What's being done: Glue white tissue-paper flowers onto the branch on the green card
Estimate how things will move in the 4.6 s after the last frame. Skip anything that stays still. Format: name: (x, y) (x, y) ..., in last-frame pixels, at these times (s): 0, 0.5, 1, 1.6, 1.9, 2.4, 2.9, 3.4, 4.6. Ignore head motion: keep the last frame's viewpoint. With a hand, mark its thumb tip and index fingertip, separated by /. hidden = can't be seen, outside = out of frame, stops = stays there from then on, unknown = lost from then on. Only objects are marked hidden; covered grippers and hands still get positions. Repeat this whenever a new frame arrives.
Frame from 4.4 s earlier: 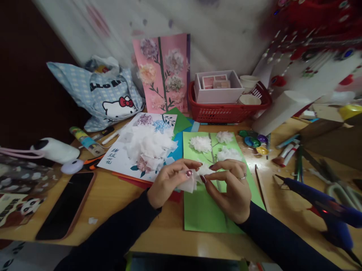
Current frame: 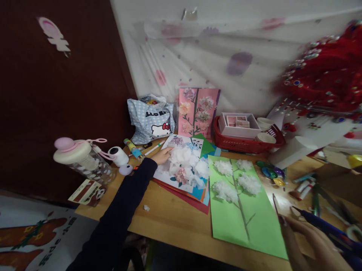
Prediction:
blue hot glue gun: (327, 229) (327, 229) (327, 229) outside (331, 240) (295, 225) (290, 219) (293, 221) (294, 223)
left hand: (168, 152)/(173, 146) (169, 181)/(169, 171) (208, 192)/(217, 185) (199, 175)/(200, 167) (243, 256)/(248, 244) (237, 246)/(243, 251) (236, 240)/(240, 247) (233, 225)/(227, 232) (232, 223)/(228, 230)

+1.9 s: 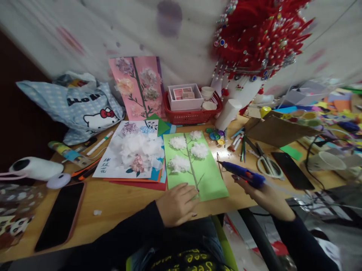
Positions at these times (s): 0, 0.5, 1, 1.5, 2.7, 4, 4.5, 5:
blue hot glue gun: (244, 175) (223, 173) (219, 170) (221, 170) (222, 171) (220, 169) (221, 169) (223, 170)
left hand: (193, 211)/(198, 199) (189, 206)/(194, 206) (188, 202)/(191, 205) (184, 191)/(181, 198) stops
right hand: (235, 178)/(235, 177) (215, 174)/(220, 182) (212, 173)/(218, 179) (212, 174)/(221, 180) (214, 175)/(217, 177) (212, 172)/(221, 178) (213, 173)/(223, 177) (216, 173)/(230, 180)

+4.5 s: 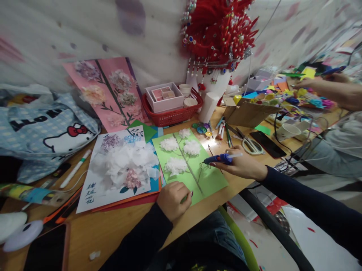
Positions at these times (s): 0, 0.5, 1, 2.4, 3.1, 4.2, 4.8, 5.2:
left hand: (189, 191)/(188, 199) (189, 190)/(188, 198) (189, 190)/(188, 198) (188, 190)/(188, 198) (188, 190)/(188, 197) (195, 201)/(195, 191) (190, 196)/(196, 193) (189, 196)/(196, 193)
right hand: (213, 164)/(220, 166) (215, 164)/(227, 167) (217, 166)/(228, 169) (212, 165)/(227, 169) (214, 163)/(226, 167) (215, 163)/(225, 168) (215, 168)/(226, 170) (213, 169)/(225, 172)

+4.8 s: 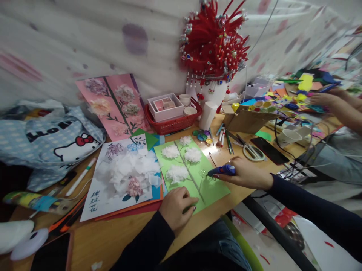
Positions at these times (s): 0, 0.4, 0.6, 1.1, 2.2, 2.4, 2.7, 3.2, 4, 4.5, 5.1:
blue hot glue gun: (223, 170) (222, 172) (217, 168) (217, 165) (217, 164) (217, 163) (217, 163) (218, 164) (216, 165) (220, 166) (222, 170)
right hand: (215, 175)/(226, 177) (213, 176)/(225, 180) (209, 173)/(225, 178) (208, 171)/(223, 177) (207, 169)/(221, 175) (208, 168)/(219, 174) (208, 168)/(217, 172) (209, 168)/(223, 175) (208, 170)/(221, 175) (211, 172)/(220, 175) (213, 176)/(221, 178)

